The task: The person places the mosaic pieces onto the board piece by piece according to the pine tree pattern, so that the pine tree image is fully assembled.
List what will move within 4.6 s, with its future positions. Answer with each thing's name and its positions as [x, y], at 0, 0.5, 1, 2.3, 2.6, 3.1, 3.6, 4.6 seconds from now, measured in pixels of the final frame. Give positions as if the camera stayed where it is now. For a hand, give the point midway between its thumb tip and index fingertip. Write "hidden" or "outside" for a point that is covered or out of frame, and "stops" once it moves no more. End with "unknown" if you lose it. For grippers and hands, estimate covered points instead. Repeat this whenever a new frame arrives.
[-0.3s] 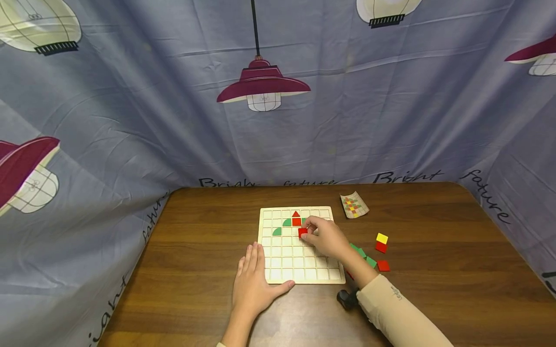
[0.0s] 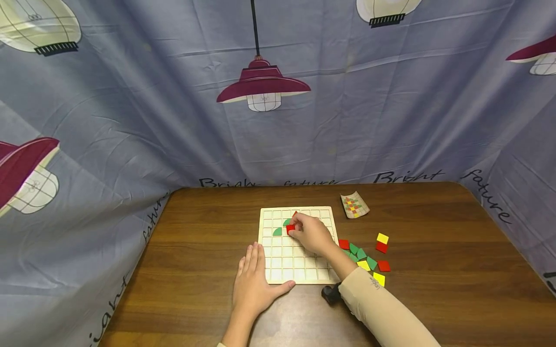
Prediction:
yellow square tile: [382, 238] [382, 238] [382, 238] [382, 238] [382, 238] [383, 238] [383, 238] [344, 226]
right hand: [294, 231] [291, 233] [291, 234] [294, 235] [310, 233] [376, 235] [390, 242] [350, 227]

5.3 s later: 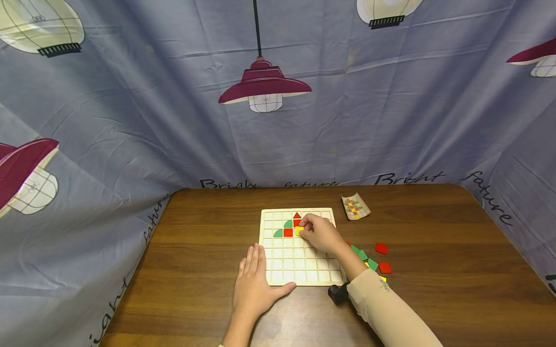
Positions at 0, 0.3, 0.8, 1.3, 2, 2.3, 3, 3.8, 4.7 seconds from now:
red square tile: [381, 249] [381, 249] [381, 249] [381, 249] hidden hidden [382, 246] [368, 236] [309, 230]
right hand: [305, 231] [303, 233] [304, 235] [304, 236] [337, 236] [369, 237] [387, 247] [372, 238] [312, 231]

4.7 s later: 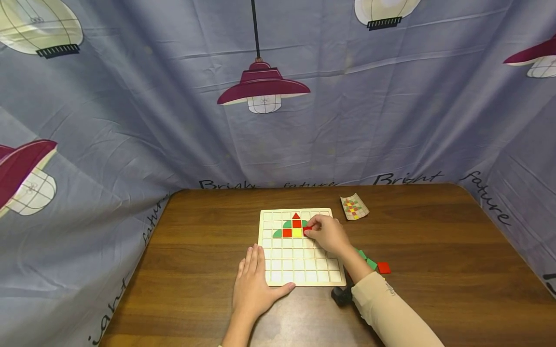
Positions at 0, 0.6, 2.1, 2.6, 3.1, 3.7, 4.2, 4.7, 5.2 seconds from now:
green quarter-circle tile: [353, 250] [353, 250] [353, 250] [353, 247] [356, 243] [356, 242] [357, 243] [361, 239] [362, 238]
right hand: [311, 232] [310, 235] [358, 235] [361, 245] [361, 239] stops

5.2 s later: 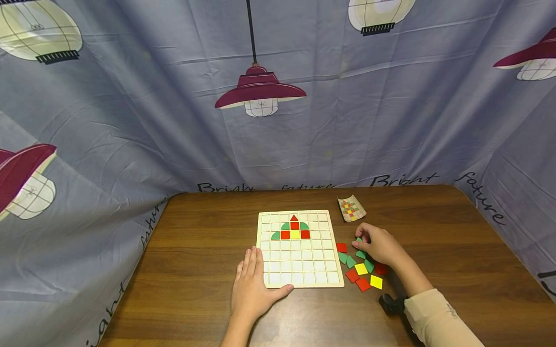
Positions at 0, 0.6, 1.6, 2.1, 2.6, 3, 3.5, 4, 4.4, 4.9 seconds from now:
green quarter-circle tile: [359, 239] [341, 227] [314, 231] stops
green quarter-circle tile: [361, 254] [361, 254] [361, 254] [361, 254] [361, 254] [361, 254] [361, 254] [361, 251] [358, 247] [345, 238]
right hand: [362, 242] [343, 231] [315, 235] [316, 236] [320, 239] [334, 227] [360, 245] [368, 254] [365, 247] [352, 239]

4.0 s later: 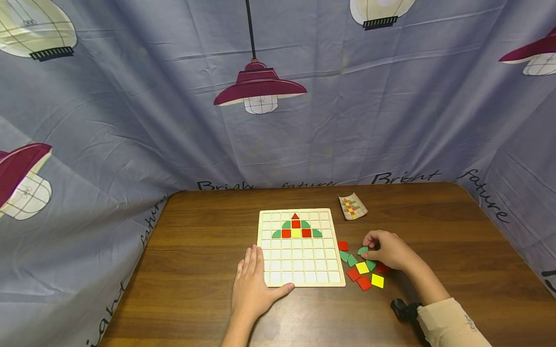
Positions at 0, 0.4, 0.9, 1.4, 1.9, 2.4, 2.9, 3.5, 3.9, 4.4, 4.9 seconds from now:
green quarter-circle tile: [362, 251] [359, 246] [346, 237] [309, 236] [288, 243] stops
red square tile: [343, 246] [343, 246] [343, 246] [343, 246] [343, 246] [343, 246] [343, 246] [343, 246] [343, 246] [344, 245] [329, 234]
right hand: [370, 253] [366, 246] [353, 238] [314, 237] [293, 244] [291, 245] [290, 246] [307, 244] [346, 235] [350, 246] [336, 236]

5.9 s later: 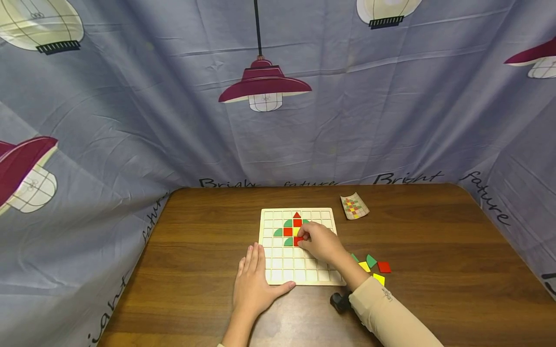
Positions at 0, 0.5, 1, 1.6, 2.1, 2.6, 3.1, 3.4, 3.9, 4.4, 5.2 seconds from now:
green quarter-circle tile: [371, 261] [371, 261] [371, 261] [370, 261] [367, 257] [369, 255] [370, 252] [369, 250] [334, 238] [308, 239] [308, 241]
right hand: [304, 243] [304, 246] [333, 246] [372, 256] [370, 257] [377, 256] [372, 254] [371, 252] [336, 242] [310, 243] [310, 246]

